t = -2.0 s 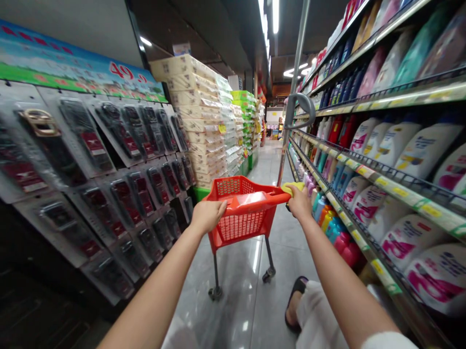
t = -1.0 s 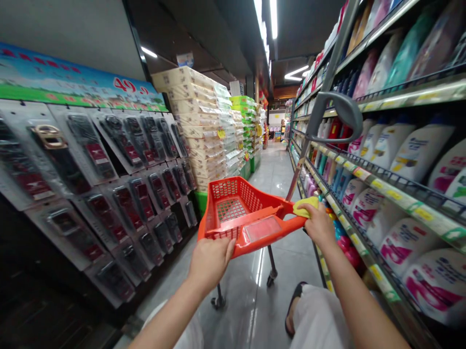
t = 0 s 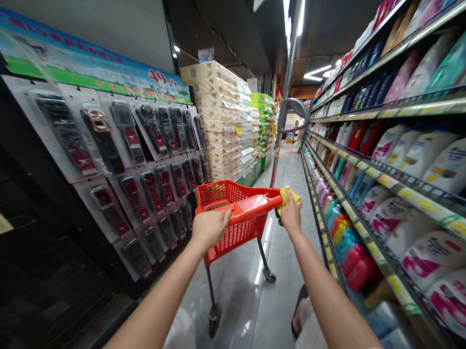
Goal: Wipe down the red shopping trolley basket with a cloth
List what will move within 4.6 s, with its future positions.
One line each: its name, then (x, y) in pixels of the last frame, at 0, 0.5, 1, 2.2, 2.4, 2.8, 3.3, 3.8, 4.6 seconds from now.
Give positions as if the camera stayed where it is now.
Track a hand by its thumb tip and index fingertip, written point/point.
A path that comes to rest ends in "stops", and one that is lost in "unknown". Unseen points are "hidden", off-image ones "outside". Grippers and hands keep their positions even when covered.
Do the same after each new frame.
red shopping trolley: (233, 215) (218, 214) (228, 213) (233, 210) (227, 210) (226, 213) (223, 214) (231, 211) (233, 211)
yellow cleaning cloth: (287, 198) (269, 195) (264, 192) (279, 196) (258, 213) (267, 200) (258, 206) (276, 201) (251, 226)
left hand: (231, 211)/(223, 222) (218, 212)/(213, 221) (217, 212)/(211, 223) (233, 208)/(226, 219) (233, 208)/(226, 221) (211, 205)/(214, 219) (217, 204)/(217, 218) (220, 203)/(221, 219) (234, 204)/(233, 220)
right hand: (284, 208)/(284, 193) (266, 200)/(267, 191) (261, 198)/(262, 197) (274, 196)/(279, 191) (255, 213)/(259, 202) (262, 201)/(264, 195) (253, 207)/(256, 199) (274, 201)/(277, 195) (248, 226)/(250, 214)

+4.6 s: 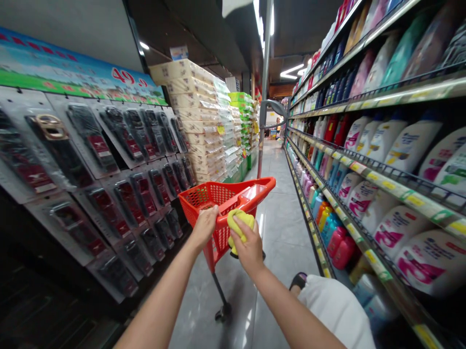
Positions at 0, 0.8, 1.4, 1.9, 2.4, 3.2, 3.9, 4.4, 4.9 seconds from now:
red shopping trolley: (220, 213) (222, 216) (218, 216) (220, 217) (218, 215) (220, 216) (226, 217) (224, 217) (208, 232)
yellow cleaning cloth: (240, 226) (260, 204) (236, 227) (266, 200) (235, 231) (278, 208) (277, 217) (289, 208) (263, 213)
left hand: (219, 206)/(221, 222) (220, 209)/(218, 225) (212, 204)/(224, 221) (206, 204)/(216, 225) (206, 205)/(218, 223) (243, 214)/(251, 221) (230, 218)/(227, 215) (244, 219)/(238, 213) (225, 229)/(223, 234)
right hand: (237, 226)/(238, 213) (256, 204)/(257, 197) (231, 231)/(232, 218) (263, 200)/(266, 192) (230, 234)/(232, 219) (275, 205)/(277, 197) (273, 215)/(275, 206) (284, 206)/(285, 199) (262, 217)/(261, 205)

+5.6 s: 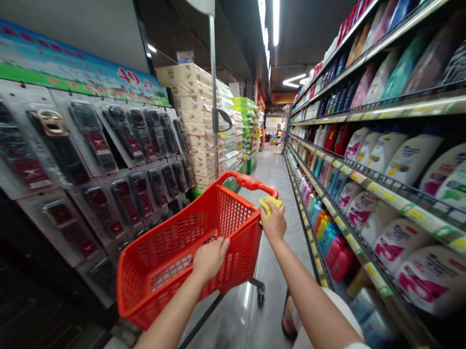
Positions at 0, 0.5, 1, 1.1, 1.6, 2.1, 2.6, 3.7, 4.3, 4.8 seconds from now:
red shopping trolley: (198, 252) (198, 266) (222, 266) (222, 267) (214, 271) (209, 283) (215, 269) (215, 261) (217, 268) (217, 271)
yellow cleaning cloth: (269, 206) (255, 201) (258, 205) (258, 206) (226, 206) (204, 216) (201, 216) (182, 192) (183, 214) (184, 215)
left hand: (228, 241)/(224, 248) (241, 244)/(240, 234) (178, 231)/(171, 224) (177, 233)/(175, 227) (174, 238)/(170, 227) (164, 242)/(161, 232) (172, 228)/(169, 227) (174, 222)/(175, 215) (174, 221)/(180, 219) (173, 221)/(182, 219)
right hand: (262, 208)/(266, 202) (250, 212)/(252, 202) (258, 213)/(255, 206) (258, 213)/(254, 205) (228, 209)/(227, 208) (213, 219)/(205, 214) (208, 219)/(200, 212) (180, 196)/(177, 191) (187, 218)/(181, 214) (185, 217)/(182, 214)

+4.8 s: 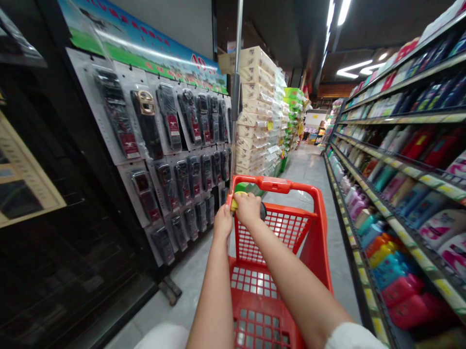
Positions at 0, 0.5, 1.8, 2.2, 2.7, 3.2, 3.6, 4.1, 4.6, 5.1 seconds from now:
red shopping trolley: (268, 267) (267, 266) (270, 259) (270, 256) (271, 257) (270, 263) (269, 261) (268, 263) (267, 262) (265, 271)
yellow cleaning cloth: (238, 201) (275, 182) (299, 184) (275, 178) (311, 188) (288, 204) (245, 199) (235, 184) (227, 199) (252, 209)
left hand: (227, 205)/(234, 205) (231, 211)/(224, 194) (233, 208)/(233, 193) (233, 206)/(233, 192) (234, 206)/(235, 191) (235, 206)/(234, 193) (231, 201)/(232, 195) (213, 204)/(228, 198) (208, 202)/(229, 198) (217, 201)/(226, 197)
right hand: (239, 203)/(236, 200) (280, 190)/(277, 172) (301, 187)/(295, 180) (278, 184)/(269, 175) (313, 197)/(308, 195) (289, 207)/(286, 200) (245, 202)/(242, 196) (239, 186)/(236, 177) (230, 204)/(223, 198) (256, 219)/(247, 206)

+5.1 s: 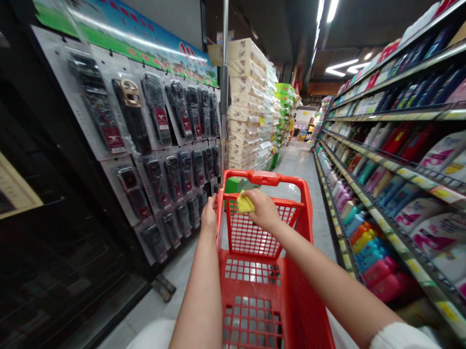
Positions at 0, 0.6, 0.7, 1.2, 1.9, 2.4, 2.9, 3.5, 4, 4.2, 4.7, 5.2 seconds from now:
red shopping trolley: (258, 262) (260, 259) (260, 259) (260, 263) (262, 259) (260, 262) (259, 264) (256, 266) (256, 274) (257, 273) stops
yellow cleaning cloth: (245, 203) (230, 195) (236, 197) (283, 200) (236, 204) (226, 237) (226, 223) (224, 218) (221, 265) (219, 241) (225, 218) (230, 208)
right hand: (249, 212)/(240, 200) (232, 198)/(227, 192) (240, 200)/(233, 194) (284, 211)/(281, 198) (235, 215)/(229, 206) (223, 241)/(225, 229) (223, 226)/(226, 214) (218, 221)/(222, 208) (215, 265)/(215, 253) (213, 254)/(217, 239) (221, 227)/(220, 214) unknown

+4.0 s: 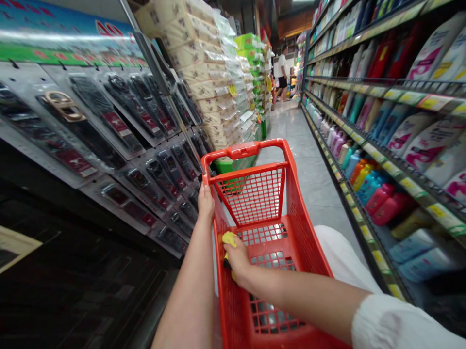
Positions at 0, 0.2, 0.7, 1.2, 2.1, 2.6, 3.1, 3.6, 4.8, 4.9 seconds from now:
red shopping trolley: (261, 238) (261, 237) (259, 236) (260, 235) (253, 224) (250, 221) (253, 221) (255, 222) (254, 225) (254, 226)
yellow cleaning cloth: (229, 241) (219, 223) (220, 201) (221, 191) (223, 172) (270, 176) (254, 179) (223, 193) (264, 215) (274, 215)
right hand: (224, 243)/(220, 234) (216, 235)/(216, 222) (218, 211)/(214, 200) unknown

